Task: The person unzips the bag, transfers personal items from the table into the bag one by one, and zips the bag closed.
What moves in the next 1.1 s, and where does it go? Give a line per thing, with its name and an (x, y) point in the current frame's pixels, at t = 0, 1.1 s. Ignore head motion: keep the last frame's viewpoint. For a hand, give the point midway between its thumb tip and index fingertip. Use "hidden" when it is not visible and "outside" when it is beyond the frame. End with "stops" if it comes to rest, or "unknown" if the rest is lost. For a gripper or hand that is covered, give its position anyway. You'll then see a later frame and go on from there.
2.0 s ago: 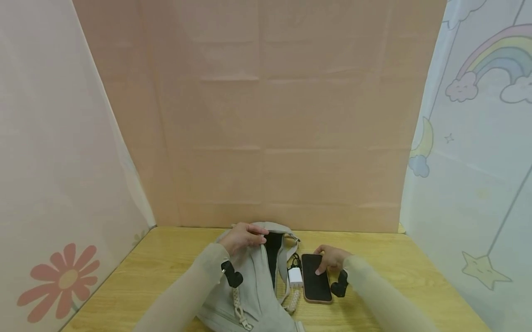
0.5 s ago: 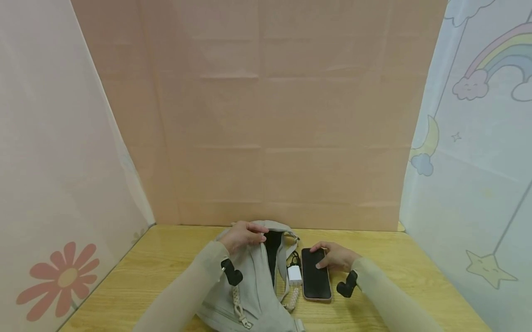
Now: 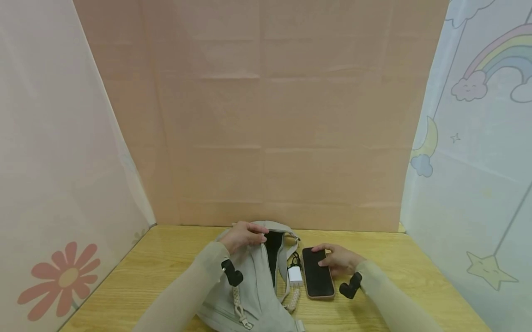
black smartphone in pink case: (318, 272) (295, 256)
right hand: (320, 262) (300, 243)

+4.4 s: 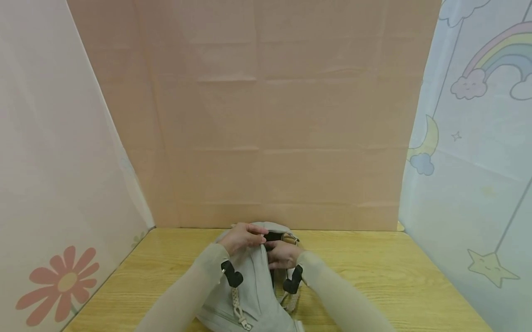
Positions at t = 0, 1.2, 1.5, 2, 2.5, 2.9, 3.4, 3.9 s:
right hand: (264, 255) (278, 250) (296, 246) (308, 247) (305, 257) (299, 264) (293, 272) (291, 273)

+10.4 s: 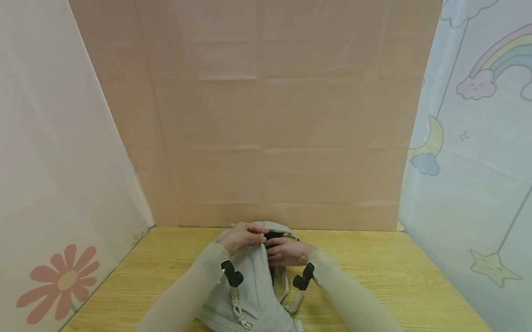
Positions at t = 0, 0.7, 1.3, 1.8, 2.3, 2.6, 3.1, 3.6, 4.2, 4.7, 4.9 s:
left hand: (270, 237) (272, 238) (272, 238) (270, 237) (272, 239) (275, 241) (285, 285) (286, 310) (286, 314) stops
right hand: (268, 251) (290, 246) (294, 272) (291, 305) (293, 311) (294, 311) (291, 309) (296, 310) (293, 306) stops

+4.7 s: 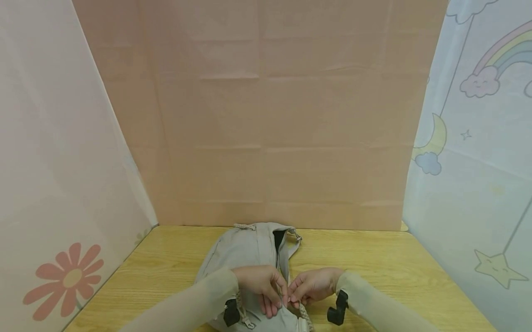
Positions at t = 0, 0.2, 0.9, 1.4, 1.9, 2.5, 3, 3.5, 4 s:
right hand: (296, 306) (293, 307) (295, 306) (293, 306) (292, 305) (293, 300) (293, 295) stops

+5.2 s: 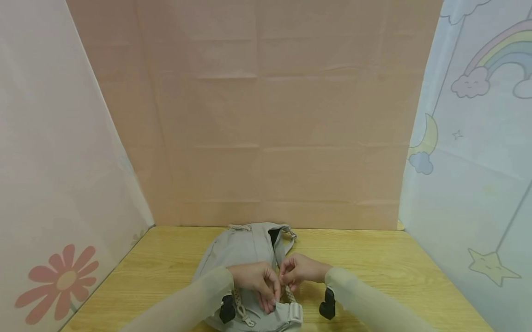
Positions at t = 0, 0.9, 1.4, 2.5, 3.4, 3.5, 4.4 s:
left hand: (280, 309) (279, 306) (276, 309) (278, 308) (279, 310) (280, 310) (253, 239)
right hand: (286, 287) (283, 273) (282, 250) (291, 232) (289, 232) (288, 234) (256, 274)

